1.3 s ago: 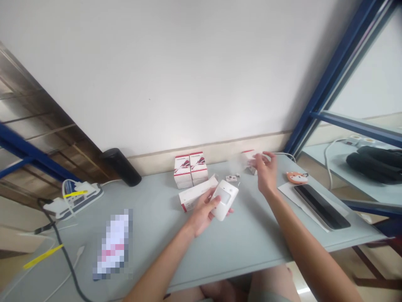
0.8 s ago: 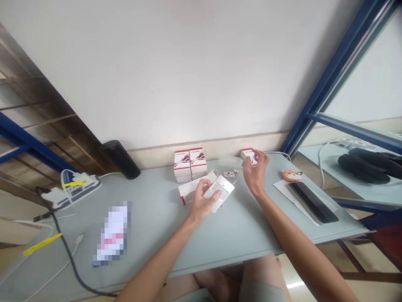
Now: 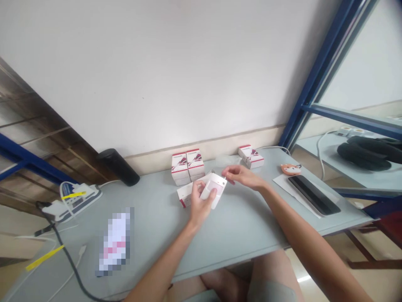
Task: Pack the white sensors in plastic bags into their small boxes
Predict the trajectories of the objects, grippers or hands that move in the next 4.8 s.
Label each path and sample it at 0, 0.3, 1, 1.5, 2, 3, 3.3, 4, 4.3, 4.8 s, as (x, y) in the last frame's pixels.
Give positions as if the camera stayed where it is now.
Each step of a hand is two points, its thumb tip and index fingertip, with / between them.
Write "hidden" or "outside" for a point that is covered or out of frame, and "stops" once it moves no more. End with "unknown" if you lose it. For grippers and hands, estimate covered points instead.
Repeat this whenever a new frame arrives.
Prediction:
white motion sensor with antenna: (214, 190) (216, 190) (224, 199) (223, 200) (223, 200) (222, 201) (222, 201) (219, 195) (216, 192) (211, 189)
left hand: (215, 189)/(204, 189) (218, 191)/(207, 188) (225, 205)/(214, 195) (226, 207)/(215, 196) (225, 206)/(213, 197) (226, 209)/(212, 198) (225, 208)/(212, 198) (219, 198)/(211, 191) (212, 191)/(206, 189) (207, 189)/(203, 187)
right hand: (225, 172)/(225, 176) (233, 162)/(238, 166) (261, 145)/(258, 152) (255, 150)/(258, 149) (254, 150)/(256, 152) (255, 152)/(256, 154) (257, 153)/(260, 155) (256, 150)/(258, 153) (247, 154)/(246, 159) (231, 168)/(228, 169)

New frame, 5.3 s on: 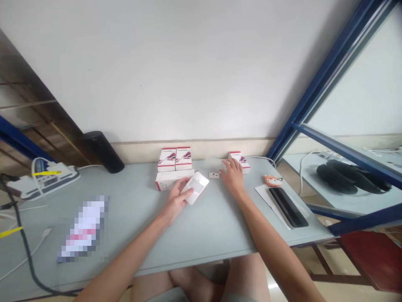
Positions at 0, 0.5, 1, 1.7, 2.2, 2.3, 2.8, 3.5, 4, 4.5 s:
white motion sensor with antenna: (195, 187) (186, 182) (188, 184) (190, 187) (185, 181) (184, 180) (192, 186) (190, 189) (187, 184) (194, 184)
clear plastic bag: (215, 165) (211, 163) (208, 166) (210, 168) (206, 169) (204, 168) (202, 173) (199, 167) (194, 171) (195, 175)
left hand: (192, 188)/(190, 180) (185, 183)/(182, 176) (192, 188)/(184, 178) (193, 194)/(191, 182) (186, 185)/(180, 173) (185, 185)/(178, 171) (194, 194)/(188, 176) (195, 195)/(192, 179) (192, 188)/(183, 175) (198, 195)/(188, 179)
right hand: (222, 168)/(220, 164) (224, 163)/(221, 163) (220, 166)/(217, 164) (221, 167)/(219, 166) (217, 169)/(214, 168) (215, 170)/(212, 167) (214, 173)/(211, 164) (203, 179)/(200, 180) (200, 184)/(197, 186) (199, 185)/(196, 181)

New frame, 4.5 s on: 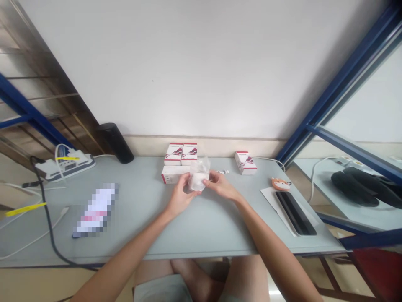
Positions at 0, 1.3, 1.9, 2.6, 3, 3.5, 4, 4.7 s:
white motion sensor with antenna: (198, 180) (201, 182) (198, 181) (185, 173) (189, 177) (189, 177) (197, 174) (197, 180)
clear plastic bag: (200, 172) (202, 181) (200, 180) (189, 173) (190, 176) (190, 176) (198, 174) (198, 179)
left hand: (201, 191)/(193, 175) (201, 191)/(199, 179) (202, 190)/(198, 177) (184, 174)/(180, 166) (190, 180)/(188, 170) (190, 180)/(188, 169) (193, 181)/(192, 171) (191, 185)/(188, 175)
right hand: (203, 181)/(201, 178) (204, 196)/(200, 187) (203, 195)/(202, 191) (210, 170)/(208, 170) (202, 178)/(205, 178) (203, 178)/(208, 180) (211, 170)/(213, 174) (210, 174)/(212, 174)

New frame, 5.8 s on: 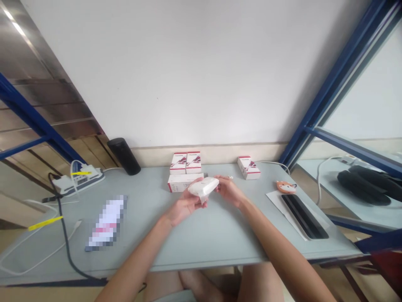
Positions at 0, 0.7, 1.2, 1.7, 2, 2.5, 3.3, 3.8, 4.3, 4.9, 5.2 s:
white motion sensor with antenna: (203, 186) (200, 182) (209, 169) (211, 166) (219, 161) (205, 166) (198, 167) (199, 168) (201, 178) hidden hidden
clear plastic bag: (203, 187) (200, 182) (206, 168) (210, 163) (217, 157) (204, 163) (197, 164) (198, 166) (201, 177) hidden hidden
small white and red cardboard box: (182, 182) (182, 182) (187, 181) (191, 183) (205, 175) (201, 182) (199, 187) (201, 195) stops
left hand: (197, 198)/(202, 182) (190, 180)/(197, 189) (197, 188)/(198, 182) (195, 187)/(193, 176) (209, 182)/(205, 168) (210, 186)/(198, 173) (207, 185)/(192, 170) (203, 182)/(190, 167) (196, 179)/(198, 175) (196, 180)/(198, 173) (195, 178)/(196, 170)
right hand: (214, 180)/(215, 182) (211, 183)/(210, 178) (217, 173)/(215, 173) (217, 176)/(219, 178) (221, 172)/(224, 174) (213, 179)/(215, 182) (210, 184)/(207, 182) (210, 185)/(207, 181) (212, 185)/(208, 175) (211, 184)/(208, 184) (210, 183)/(207, 179)

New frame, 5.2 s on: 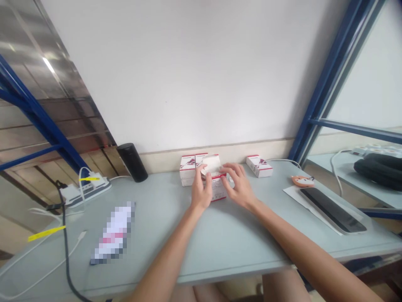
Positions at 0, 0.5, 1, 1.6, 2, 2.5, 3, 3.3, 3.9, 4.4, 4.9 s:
small white and red cardboard box: (215, 186) (216, 186) (216, 186) (218, 185) (219, 184) (222, 186) (220, 186) (219, 182) (220, 181) (219, 180) (223, 178)
small white mounting bracket: hidden hidden hidden (233, 177) (237, 176) (224, 173) (218, 177) hidden hidden hidden hidden
tiny white mounting piece: (243, 175) (243, 175) (243, 175) (243, 175) (243, 175) (243, 175) (243, 175) (243, 175) (236, 167) (228, 171) hidden
left hand: (208, 173)/(207, 166) (209, 172)/(208, 166) (207, 172)/(207, 166) (211, 173)/(213, 165) (210, 174)/(204, 163) (213, 181)/(210, 166) (210, 178)/(210, 166) (216, 178)/(219, 169) (220, 181)/(224, 172) (221, 185)/(228, 175) (224, 189)/(235, 181)
right hand: (224, 178)/(220, 173) (225, 177)/(221, 169) (225, 178)/(220, 172) (228, 175)/(225, 166) (236, 175)/(233, 172) (230, 177)/(224, 178) (226, 179)/(218, 171) (245, 172)/(241, 168) (236, 171)/(231, 164) (232, 173)/(229, 171) (235, 174)/(231, 165)

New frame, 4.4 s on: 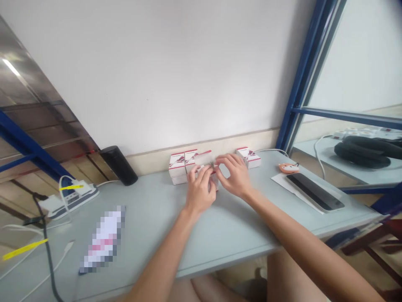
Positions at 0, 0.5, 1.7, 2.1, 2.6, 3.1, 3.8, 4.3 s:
left hand: (209, 181)/(216, 170) (213, 184)/(222, 175) (211, 175)/(206, 166) (210, 174)/(207, 164) (211, 174)/(208, 163) (211, 174)/(209, 163) (211, 174)/(208, 165) (209, 173)/(207, 168)

